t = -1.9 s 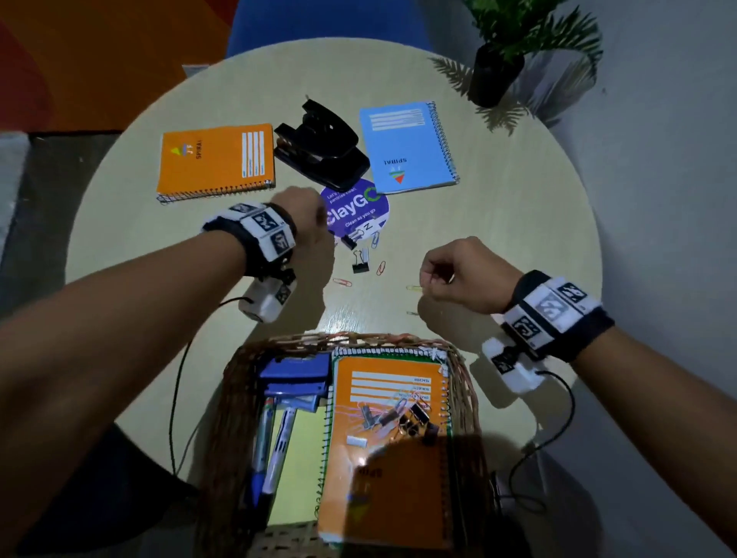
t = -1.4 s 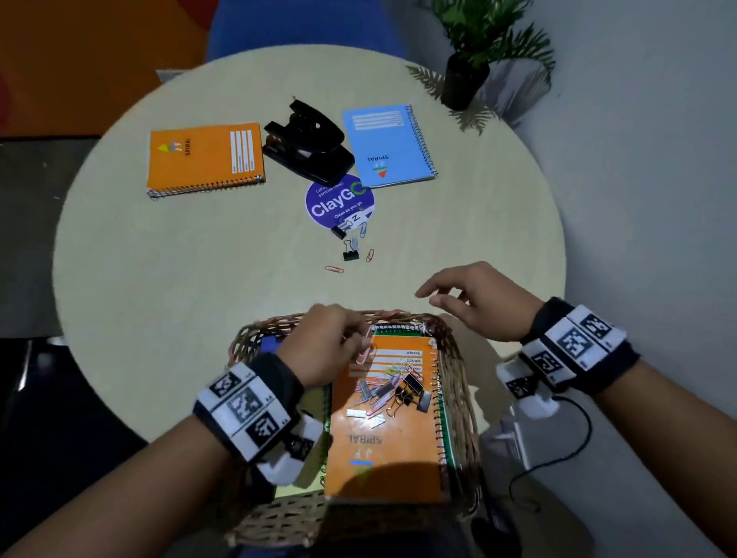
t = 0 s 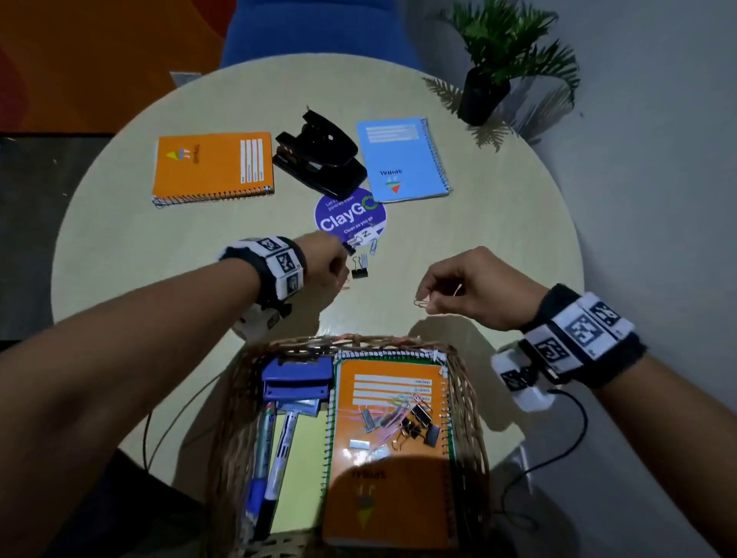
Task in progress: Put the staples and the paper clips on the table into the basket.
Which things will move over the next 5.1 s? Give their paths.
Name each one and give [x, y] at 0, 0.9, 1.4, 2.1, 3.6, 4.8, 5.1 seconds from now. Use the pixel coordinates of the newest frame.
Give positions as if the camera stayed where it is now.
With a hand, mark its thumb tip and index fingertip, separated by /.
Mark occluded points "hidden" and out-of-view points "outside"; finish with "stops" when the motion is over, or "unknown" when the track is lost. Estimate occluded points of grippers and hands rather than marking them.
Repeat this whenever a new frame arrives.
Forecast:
red paper clip: [344, 285] [345, 413] [345, 413] [345, 413] hidden hidden hidden
blue paper clip: [373, 245] [377, 251] [378, 255] [426, 371] hidden hidden hidden
black binder clip: [349, 247] [349, 247] [347, 261] [345, 287] [370, 436] [370, 436] hidden
black binder clip: [359, 272] [359, 272] [359, 272] [359, 272] [362, 275] [394, 461] [394, 461]
light blue paper clip: [364, 260] [364, 260] [364, 260] [364, 260] [413, 275] hidden hidden
left hand: [338, 275]/[333, 281] [354, 292]/[358, 287] [352, 247]/[340, 240] [337, 283]/[341, 279] [356, 281]/[361, 269] [317, 309]/[311, 276] [209, 186]/[187, 168]
right hand: [428, 302]/[423, 301] [381, 255]/[374, 247] [388, 248]/[392, 252] [438, 356]/[424, 361] [421, 276]/[419, 272] [404, 311]/[397, 298] [328, 202]/[334, 166]

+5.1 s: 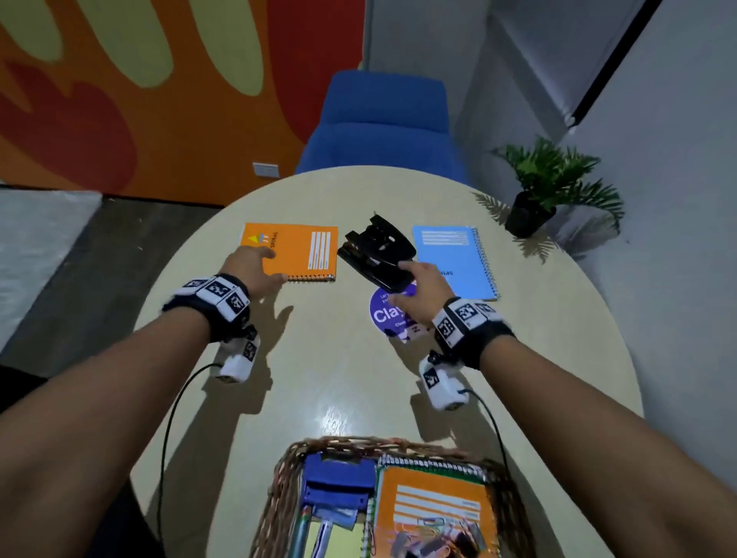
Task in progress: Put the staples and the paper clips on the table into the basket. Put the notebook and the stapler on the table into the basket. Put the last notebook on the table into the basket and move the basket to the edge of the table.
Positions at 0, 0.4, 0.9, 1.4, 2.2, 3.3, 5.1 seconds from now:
orange spiral notebook: [290, 251] [289, 255] [223, 251] outside outside [444, 553] [444, 553]
black hole punch (stapler): [377, 252] [375, 253] [377, 271] [417, 317] [557, 460] outside outside
blue spiral notebook: [455, 261] [455, 261] [455, 261] [455, 261] [455, 261] [455, 261] [470, 272]
left hand: [287, 275]/[270, 257] [275, 274]/[246, 291] [179, 239]/[165, 230] [304, 501]/[314, 471] [327, 490]/[340, 451] [219, 516]/[244, 502] [328, 491]/[332, 484]
right hand: [390, 303]/[399, 270] [382, 271]/[387, 243] [382, 285]/[390, 272] [412, 321]/[424, 305] [614, 462]/[593, 451] outside [496, 292]/[498, 289]

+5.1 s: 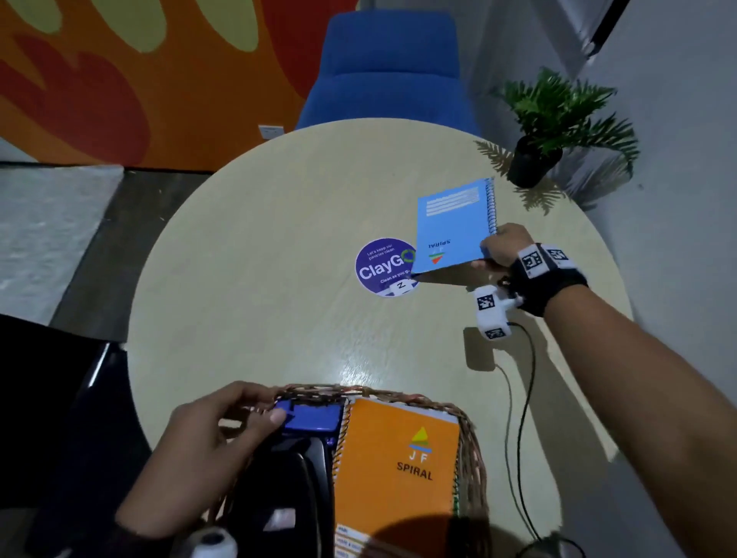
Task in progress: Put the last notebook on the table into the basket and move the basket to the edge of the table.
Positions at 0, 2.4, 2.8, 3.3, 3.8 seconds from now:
orange spiral notebook: [397, 483] hidden [305, 420] [331, 397] [476, 296]
black hole punch (stapler): [284, 495] hidden [335, 331] [360, 307] [531, 212]
blue spiral notebook: [455, 225] hidden [369, 441] [390, 410] [580, 292]
wicker basket: [351, 483] hidden [372, 379] [393, 359] [536, 271]

